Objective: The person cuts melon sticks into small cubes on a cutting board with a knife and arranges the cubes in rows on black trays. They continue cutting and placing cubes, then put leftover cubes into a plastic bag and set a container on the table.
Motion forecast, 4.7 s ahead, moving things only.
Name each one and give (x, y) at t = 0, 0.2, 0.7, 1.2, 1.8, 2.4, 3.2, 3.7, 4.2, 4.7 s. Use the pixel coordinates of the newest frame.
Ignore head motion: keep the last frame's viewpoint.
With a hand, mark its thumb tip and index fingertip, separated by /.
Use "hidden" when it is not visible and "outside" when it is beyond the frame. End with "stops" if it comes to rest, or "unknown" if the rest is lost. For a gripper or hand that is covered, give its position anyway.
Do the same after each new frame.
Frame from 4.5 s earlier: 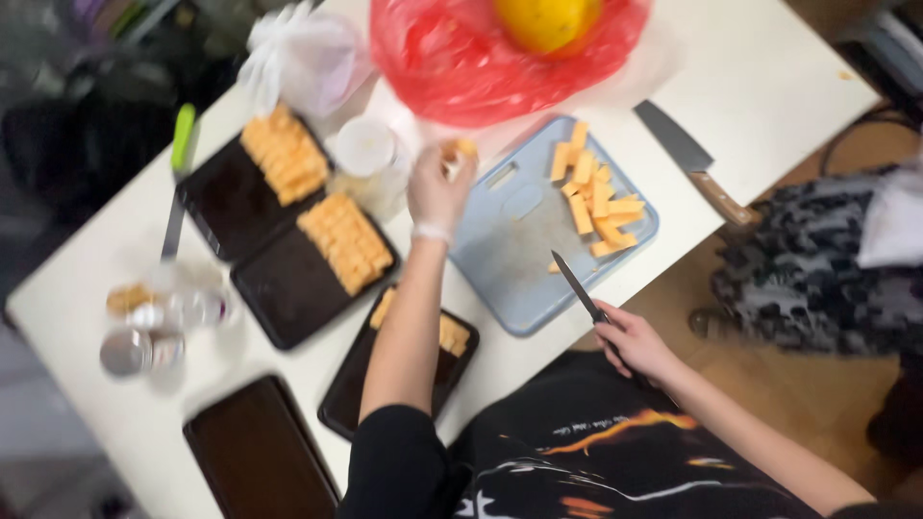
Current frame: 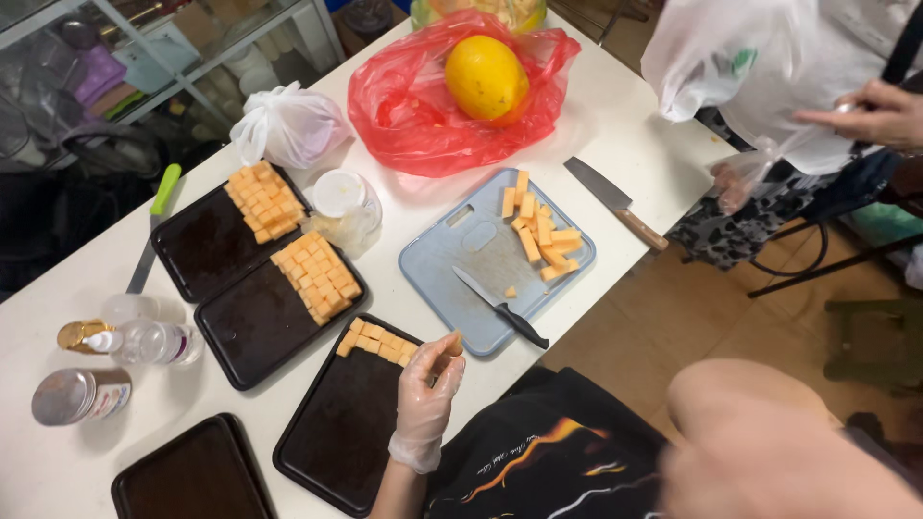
white plastic bag with green logo: (721, 61) (721, 61) (721, 61) (721, 61) (721, 61) (721, 61) (721, 61) (695, 20) (632, 55) (651, 5)
handful of melon scraps: (453, 345) (457, 342) (453, 259) (408, 130) (439, 166) (400, 174) (385, 159) (469, 289) (438, 308) (548, 178)
left hand: (464, 364)/(459, 338) (470, 360)/(467, 336) (472, 251)/(461, 232) (423, 118)/(419, 105) (439, 143)/(439, 130) (398, 135)/(398, 133) (409, 139)/(410, 142) (489, 273)/(493, 276) (461, 289)/(465, 289) (574, 165)/(567, 170)

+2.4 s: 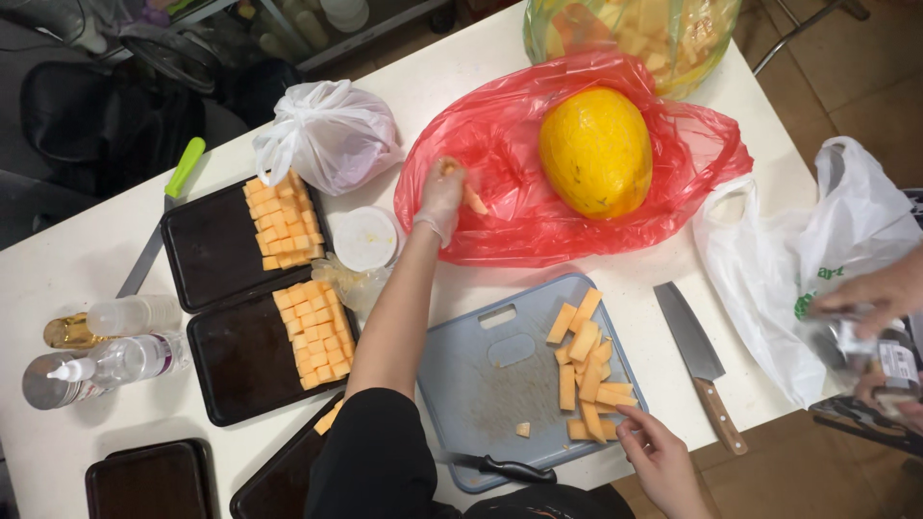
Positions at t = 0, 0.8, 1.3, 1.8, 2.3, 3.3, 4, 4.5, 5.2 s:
white plastic bag with green logo: (793, 274) (793, 274) (783, 296) (749, 277) (771, 290) (636, 383) (466, 295) (430, 259) (450, 254)
handful of melon scraps: (461, 185) (444, 173) (494, 348) (452, 366) (634, 279) hidden (444, 241) stops
left hand: (467, 163)/(467, 159) (475, 184)/(475, 189) (516, 382)/(520, 384) (475, 403)/(480, 398) (673, 346)/(661, 335) (701, 302)/(709, 278) (424, 264)/(385, 226) (447, 265)/(431, 245) (476, 291)/(464, 265)
right hand: (622, 432)/(621, 410) (675, 448)/(677, 427) (728, 271)/(750, 258) (706, 263)/(720, 275) (762, 307)/(755, 305) (734, 417)/(695, 402) (596, 202)/(585, 218) (469, 252)/(461, 201) (486, 270)/(465, 259)

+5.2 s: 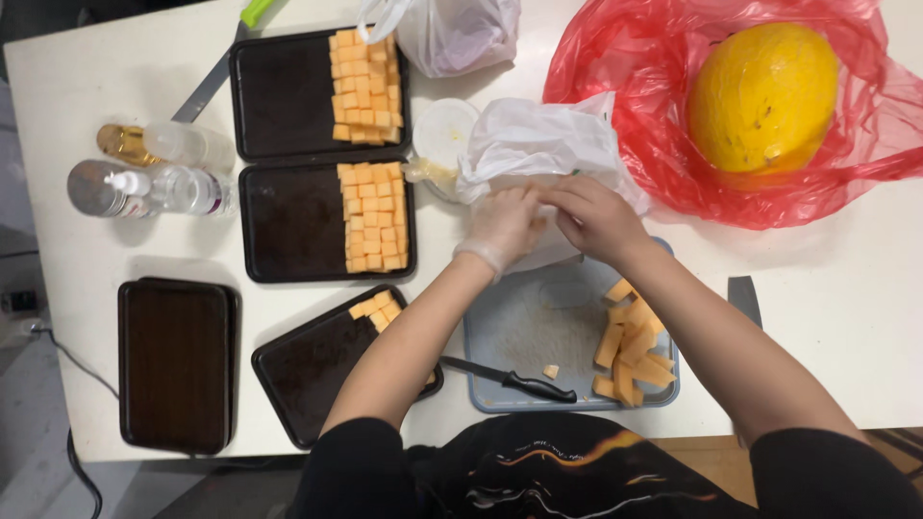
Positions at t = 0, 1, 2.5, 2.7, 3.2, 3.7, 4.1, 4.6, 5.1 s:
small black-handled knife: (508, 378) (508, 378) (507, 358) (518, 361) (578, 184) (606, 141) (553, 155) (580, 165) (611, 142)
white plastic bag with green logo: (545, 173) (530, 182) (498, 215) (502, 212) (495, 196) (533, 159) (521, 161) (541, 162) (540, 154)
left hand: (542, 224)/(536, 193) (530, 158)/(519, 147) (499, 282)/(475, 235) (494, 267)/(472, 221) (482, 194)/(479, 150) (486, 159)/(512, 133) (496, 193)/(508, 132) (490, 164)/(510, 128) (528, 166)/(534, 143)
right hand: (568, 203)/(551, 186) (596, 224)/(559, 170) (539, 367)/(540, 350) (547, 368)/(552, 350) (542, 217)/(586, 203) (625, 166)/(627, 146) (547, 194)/(559, 170) (602, 205)/(596, 165) (596, 183)/(606, 170)

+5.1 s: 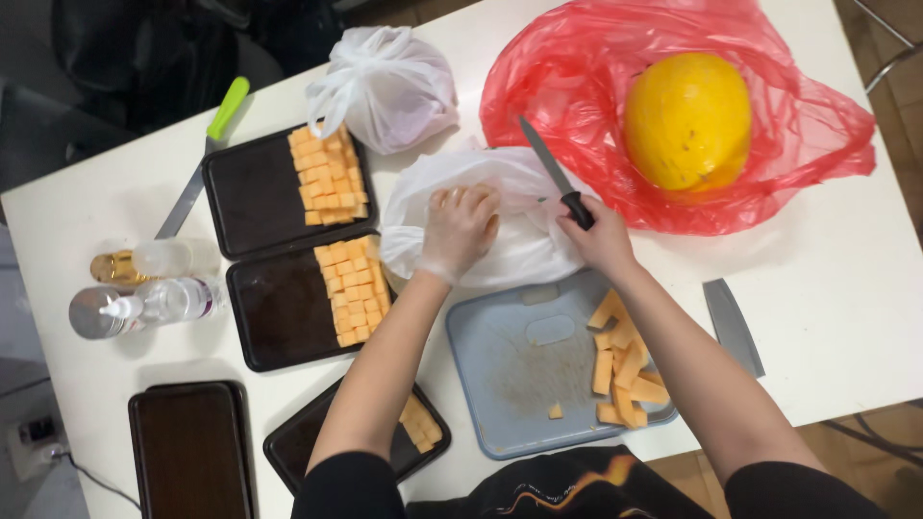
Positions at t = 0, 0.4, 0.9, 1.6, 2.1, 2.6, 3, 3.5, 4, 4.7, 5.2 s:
small black-handled knife: (562, 185) (612, 200) (616, 359) (654, 380) (689, 396) (701, 404) (666, 393) (691, 432) (644, 418) (550, 398) (589, 411)
white plastic bag with green logo: (493, 216) (489, 225) (481, 238) stops
orange melon stick: (603, 372) (603, 372) (603, 372) (603, 372) (603, 372) (603, 372) (603, 372) (603, 372) (583, 366) (524, 379) (518, 373)
left hand: (491, 218)/(492, 198) (474, 251)/(468, 233) (561, 378)/(563, 365) (575, 377)/(574, 357) (549, 360)/(540, 334) (553, 360)/(540, 336) (559, 385)/(551, 344) (606, 367)/(588, 340) (581, 359)/(569, 340) (517, 373)/(507, 355) (516, 371)/(507, 340)
right hand: (560, 221)/(567, 206) (596, 237)/(600, 242) (608, 379)/(600, 387) (640, 400)/(632, 409) (671, 411)/(667, 417) (683, 419)/(682, 427) (655, 416)/(656, 425) (671, 451)/(668, 458) (628, 438)/(625, 444) (554, 430)/(559, 391) (589, 446)/(594, 404)

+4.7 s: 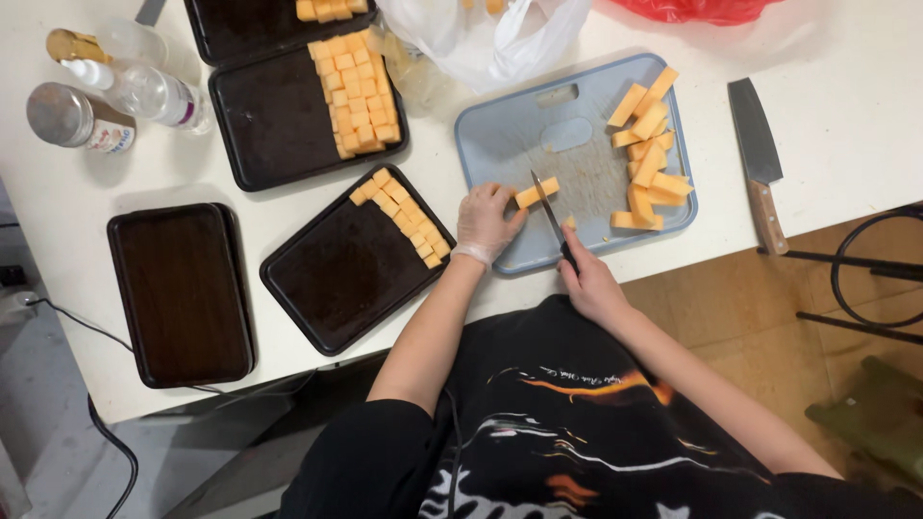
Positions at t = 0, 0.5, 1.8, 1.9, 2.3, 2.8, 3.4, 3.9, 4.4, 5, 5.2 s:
small black-handled knife: (558, 232) (598, 243) (558, 226) (559, 227) (553, 217) (586, 269) (602, 245) (581, 234) (569, 230) (585, 241) (596, 241)
thin melon trimming: hidden hidden hidden hidden hidden hidden (523, 155) (523, 191) outside hidden hidden
left hand: (524, 212)/(513, 194) (524, 204)/(515, 173) (544, 223)/(529, 171) (544, 222)/(529, 171) (545, 222)/(529, 171) (543, 220)/(529, 170) (533, 162)/(539, 153) (522, 200)/(526, 192) (435, 18)/outside (533, 224)/(534, 167) (531, 212)/(537, 184)
right hand: (561, 263)/(567, 223) (596, 277)/(602, 237) (560, 265)/(565, 225) (560, 265)/(565, 225) (558, 260)/(561, 219) (598, 310)/(593, 270) (621, 289)/(606, 248) (607, 275)/(588, 235) (596, 274)/(577, 233) (587, 274)/(591, 235) (594, 275)/(598, 237)

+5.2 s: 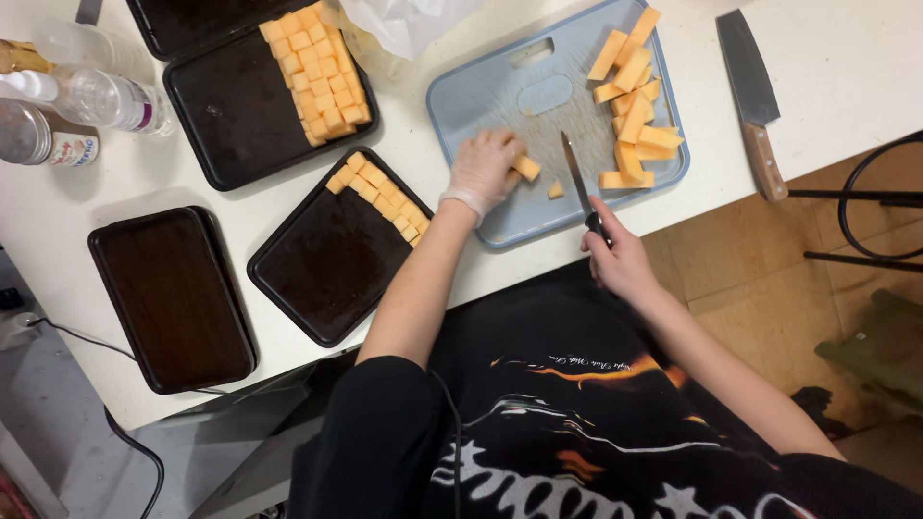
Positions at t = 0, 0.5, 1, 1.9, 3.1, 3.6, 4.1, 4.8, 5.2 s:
small black-handled knife: (587, 203) (549, 202) (545, 202) (567, 201) (537, 206) (536, 207) (566, 227) (566, 211) (529, 212)
orange melon stick: (524, 164) (519, 169) (517, 169) (510, 167) (506, 169) stops
small melon cube: hidden hidden (532, 160) (549, 150) stops
left hand: (517, 179)/(521, 149) (517, 188)/(509, 162) (515, 186)/(508, 162) (522, 186)/(513, 158) (504, 187)/(491, 173) (504, 185)/(491, 172) (492, 171)/(487, 162) (505, 191)/(495, 169) (495, 191)/(487, 175)
right hand: (587, 239)/(589, 199) (562, 242)/(559, 204) (559, 237)/(555, 202) (575, 236)/(572, 198) (551, 241)/(544, 203) (549, 240)/(543, 203) (580, 264)/(575, 227) (572, 246)/(572, 208) (542, 248)/(538, 212)

